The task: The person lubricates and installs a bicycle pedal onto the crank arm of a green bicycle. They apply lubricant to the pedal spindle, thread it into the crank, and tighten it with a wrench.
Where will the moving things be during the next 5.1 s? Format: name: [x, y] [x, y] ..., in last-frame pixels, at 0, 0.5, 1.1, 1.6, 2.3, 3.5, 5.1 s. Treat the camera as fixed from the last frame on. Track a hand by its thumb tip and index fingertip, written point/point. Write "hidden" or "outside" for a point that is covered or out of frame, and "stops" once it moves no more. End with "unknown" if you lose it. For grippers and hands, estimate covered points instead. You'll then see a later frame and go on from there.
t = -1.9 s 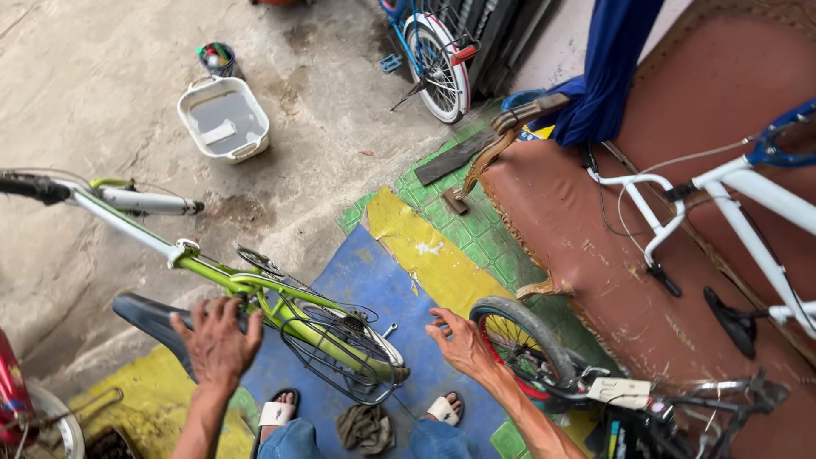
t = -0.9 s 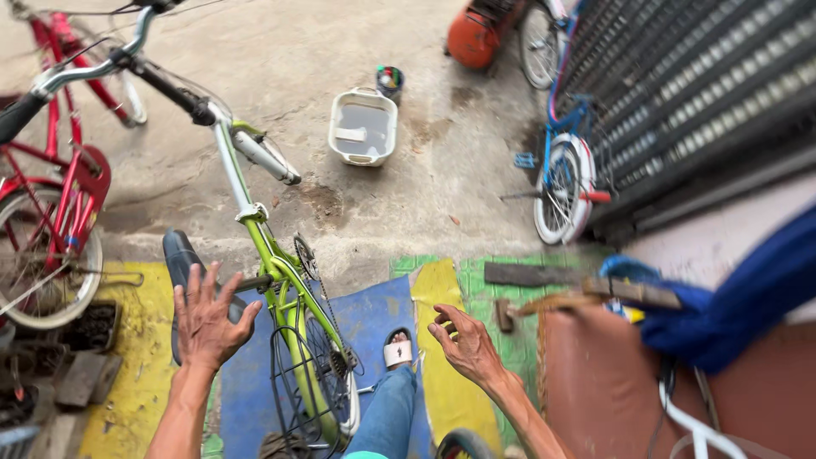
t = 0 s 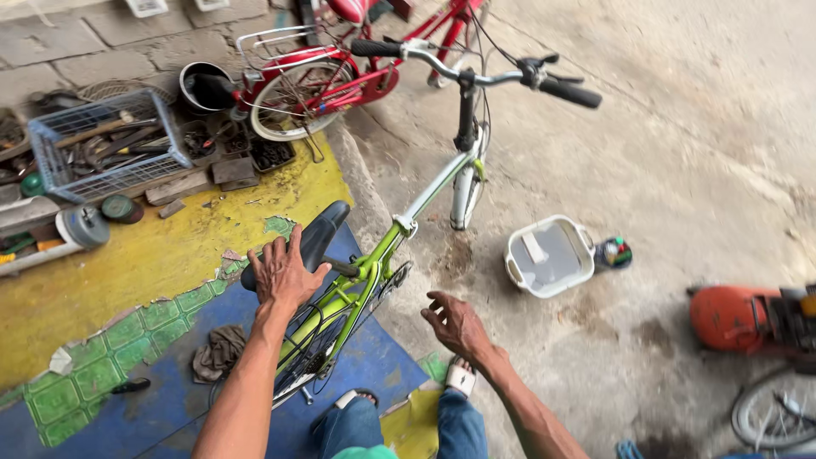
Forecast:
left hand: [335, 259]/[296, 209] [332, 262]/[288, 225] [332, 259]/[286, 219] [310, 296]/[287, 295] [260, 404]/[249, 409] [305, 401]/[298, 407] [292, 407]/[284, 419]
right hand: [423, 309]/[428, 292] [423, 310]/[423, 296] [373, 297]/[370, 286] [340, 271]/[338, 239] [337, 265]/[335, 237] [346, 241]/[342, 221] [379, 297]/[372, 282]

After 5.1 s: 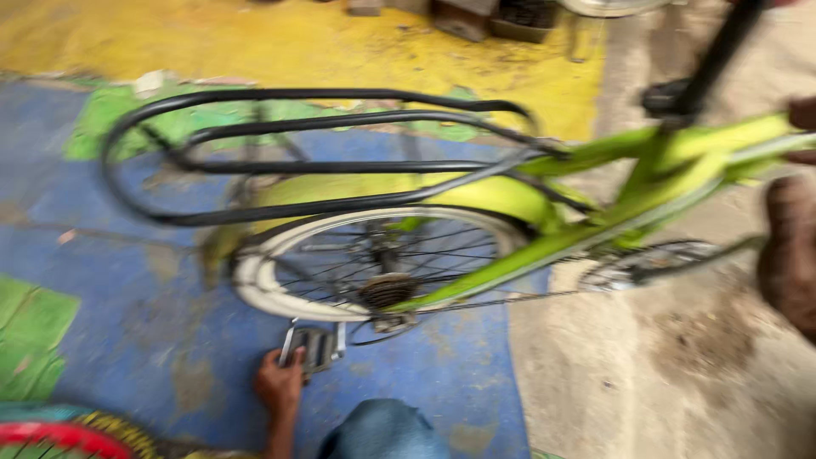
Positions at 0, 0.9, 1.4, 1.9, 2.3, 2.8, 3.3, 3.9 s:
black bicycle pedal: [312, 348] [603, 380] [641, 388] [709, 340] [803, 311] [782, 298] [779, 287] [766, 297]
silver open-end wrench: [288, 342] [604, 397] [661, 411] [603, 372] [642, 360] [671, 382] hidden hidden
left hand: [302, 337]/[280, 343] [563, 361]/[566, 367] [625, 374]/[649, 367] [583, 363]/[580, 354] [635, 345]/[630, 336] [721, 261]/[736, 264] [726, 254]/[741, 252] [723, 252]/[722, 249]
right hand: [793, 191]/[811, 118] [618, 346]/[587, 350] [630, 352]/[621, 376] [711, 335]/[694, 340] [803, 323]/[796, 300] [773, 296]/[798, 314] [767, 288]/[792, 309] [794, 280]/[761, 278]

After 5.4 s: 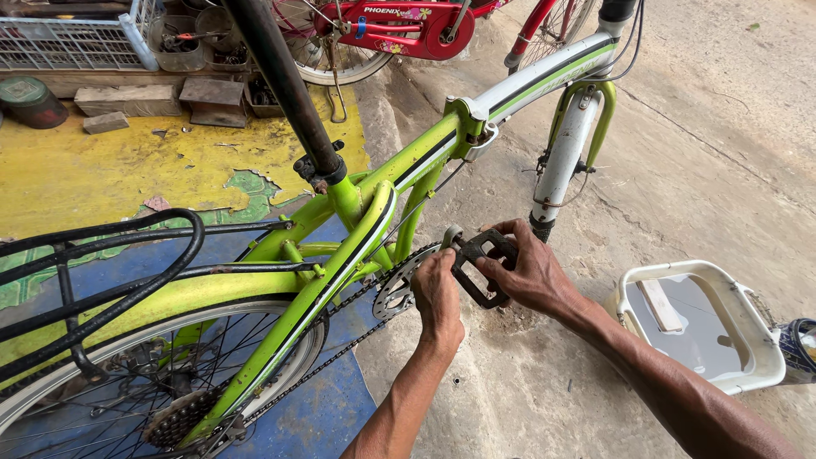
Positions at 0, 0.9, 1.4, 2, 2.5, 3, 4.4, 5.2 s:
silver open-end wrench: hidden hidden hidden hidden [538, 200] [503, 208] [513, 198] [500, 202]
left hand: [449, 253]/[458, 258] [461, 237]/[463, 236] [465, 250]/[462, 239] [473, 258]/[471, 245] [469, 259]/[441, 237] [473, 257]/[451, 231] stops
right hand: [479, 261]/[497, 234] [496, 288]/[487, 275] [431, 398]/[413, 393] [441, 311]/[437, 308] [554, 188]/[546, 198] [529, 175]/[520, 188] [547, 161]/[538, 173] [517, 162]/[512, 180]

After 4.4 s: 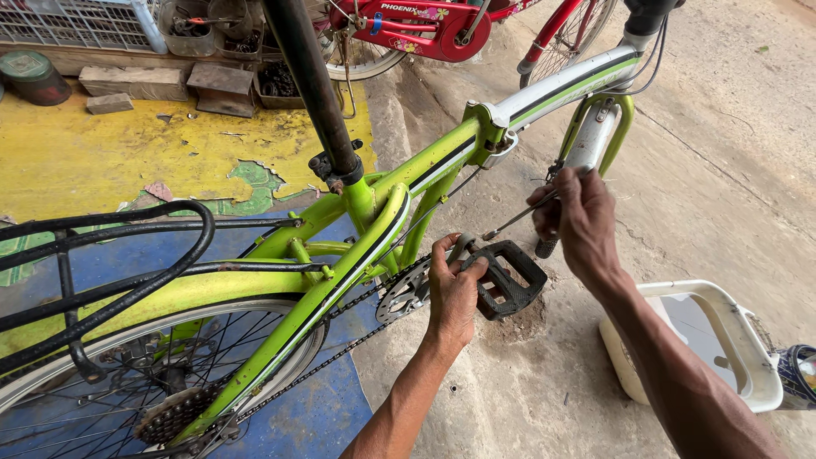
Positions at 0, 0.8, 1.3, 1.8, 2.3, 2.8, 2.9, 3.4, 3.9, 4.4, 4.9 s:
black bicycle pedal: [506, 278] [507, 278] [505, 278] [506, 279] [494, 301] [506, 282] [505, 281] [505, 278] [505, 279] [494, 296] [507, 277]
silver open-end wrench: [530, 209] [517, 212] [508, 235] [529, 214] [467, 229] [491, 213] [501, 214] [513, 231] [523, 213] [473, 222] [512, 232]
right hand: [566, 174]/[555, 184] [535, 172]/[528, 190] [513, 216]/[506, 222] [558, 180]/[549, 192] [467, 232]/[481, 232] [493, 182]/[492, 196] [512, 180]/[509, 195] [529, 206]/[528, 213] [544, 180]/[538, 194] [481, 208]/[486, 214] [529, 208]/[524, 216]

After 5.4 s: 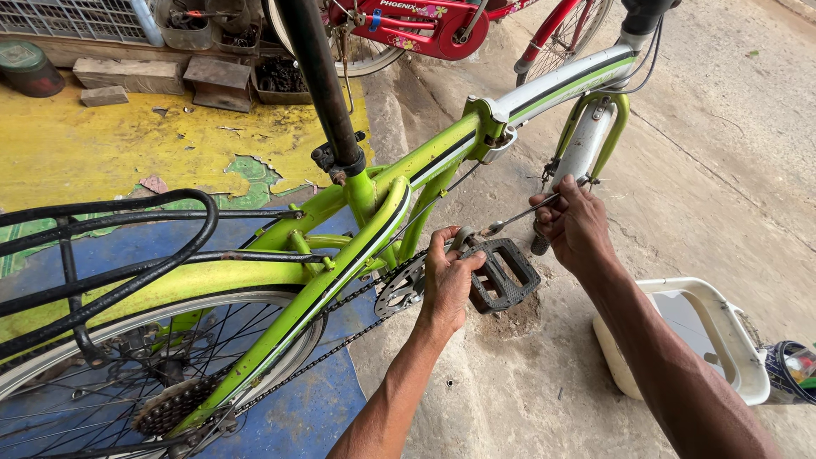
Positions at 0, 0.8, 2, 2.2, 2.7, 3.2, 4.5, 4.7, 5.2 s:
silver open-end wrench: [534, 208] [507, 209] [524, 217] [522, 213] [510, 223] [508, 191] [470, 213] [499, 202] [521, 216]
right hand: [570, 176]/[560, 188] [518, 176]/[515, 189] [556, 187]/[546, 198] [554, 180]/[542, 194] [529, 193]/[526, 205] [531, 154]/[521, 174] [475, 200]/[478, 212] [522, 172]/[511, 187] [555, 186]/[547, 195]

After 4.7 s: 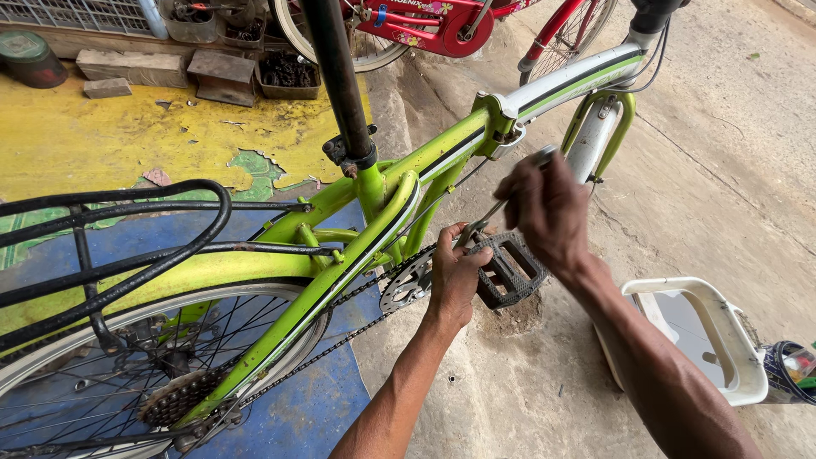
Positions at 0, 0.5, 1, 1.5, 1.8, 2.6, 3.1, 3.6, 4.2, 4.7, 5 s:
silver open-end wrench: [507, 198] [526, 213] [522, 209] [488, 208] [535, 201] [524, 221] [473, 208] [534, 200] [525, 211] [495, 206] [519, 200]
right hand: [531, 168]/[520, 184] [560, 184]/[553, 193] [549, 172]/[539, 186] [500, 185]/[496, 198] [577, 162]/[563, 174] [548, 198]/[543, 205] [475, 200]/[485, 210] [569, 162]/[555, 174] [553, 179]/[544, 190] [505, 175]/[502, 192] [534, 166]/[525, 181]

